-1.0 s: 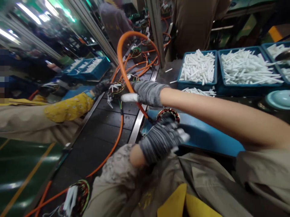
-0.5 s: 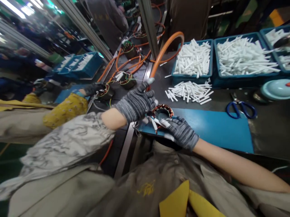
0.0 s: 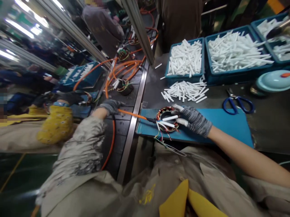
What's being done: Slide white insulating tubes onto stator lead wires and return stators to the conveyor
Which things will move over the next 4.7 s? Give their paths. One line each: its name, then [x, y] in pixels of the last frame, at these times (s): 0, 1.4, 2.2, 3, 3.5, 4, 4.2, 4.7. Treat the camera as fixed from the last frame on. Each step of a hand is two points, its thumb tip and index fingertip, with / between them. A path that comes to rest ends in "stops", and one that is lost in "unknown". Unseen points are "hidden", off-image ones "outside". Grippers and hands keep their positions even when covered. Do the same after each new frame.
copper-wound stator with orange cable: [167, 119] [167, 124] [167, 124] [167, 125] stops
left hand: [128, 109]/[123, 103] [163, 123]/[164, 121] [169, 128]/[166, 125] [169, 126]/[168, 124] [173, 125]/[166, 122] [173, 126]/[173, 122] [169, 127]/[169, 124] [174, 122]/[175, 126]
right hand: [178, 120]/[172, 108] [167, 126]/[167, 125] [171, 124]/[169, 123] [175, 122]/[174, 120] stops

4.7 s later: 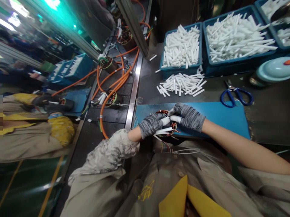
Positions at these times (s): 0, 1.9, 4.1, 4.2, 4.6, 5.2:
blue-handled scissors: [235, 95] [186, 118] [249, 103] stops
right hand: [171, 117]/[169, 117] [181, 118]/[177, 111] [169, 120]/[168, 118] [170, 120]/[168, 119] [174, 117]/[169, 114] [175, 116]/[171, 115]

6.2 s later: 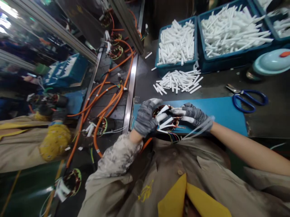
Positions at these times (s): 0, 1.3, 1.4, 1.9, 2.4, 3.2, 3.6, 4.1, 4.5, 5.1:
copper-wound stator with orange cable: [166, 118] [168, 122] [168, 122] [170, 121] [168, 122] [166, 116] [163, 114] stops
white insulating tube: hidden hidden hidden hidden hidden hidden hidden [188, 100] [172, 115] [169, 123]
left hand: [164, 111]/[160, 102] [169, 125]/[166, 123] [171, 123]/[169, 117] [174, 119]/[172, 114] [172, 115]/[180, 107] [175, 116]/[175, 103] [168, 128]/[162, 113] [166, 127]/[164, 118] [165, 126]/[165, 116] [168, 125]/[167, 117]
right hand: [181, 119]/[170, 116] [168, 125]/[166, 123] [173, 122]/[168, 119] [177, 117]/[174, 113] [173, 112]/[169, 110] [176, 110]/[174, 104] [193, 94]/[192, 93] [188, 101]/[185, 96] [177, 116]/[173, 114] [172, 120]/[173, 131]

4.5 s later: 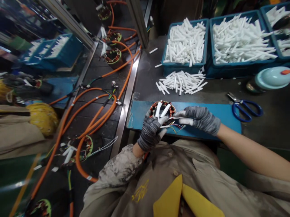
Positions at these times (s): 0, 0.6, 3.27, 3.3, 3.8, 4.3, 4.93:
white insulating tube: [175, 118] [170, 125] hidden hidden hidden hidden hidden
left hand: [166, 127]/[167, 117] [168, 127]/[168, 118] [89, 133]/[77, 126] [89, 133]/[77, 126] [79, 136]/[73, 132] [83, 152]/[76, 150] [88, 139]/[85, 135]
right hand: [180, 119]/[175, 116] [175, 122]/[173, 133] [194, 117]/[192, 116] stops

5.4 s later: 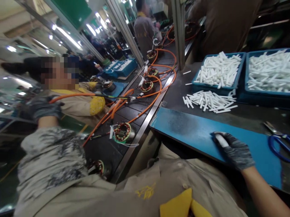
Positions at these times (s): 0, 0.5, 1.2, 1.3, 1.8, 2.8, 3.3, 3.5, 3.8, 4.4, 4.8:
copper-wound stator with orange cable: [123, 132] [134, 130] [152, 127] [172, 124] [194, 123] [194, 124] [191, 126] [191, 126] [191, 127] [193, 127] [188, 123]
right hand: [215, 136]/[212, 134] [216, 136]/[213, 135] [214, 136]/[209, 134] [214, 136]/[210, 134] [222, 130]/[216, 122] [209, 130]/[200, 122] [191, 129]/[193, 131] [192, 128]/[194, 132] [190, 126]/[196, 131] [201, 137]/[203, 121] [202, 125]/[202, 116]

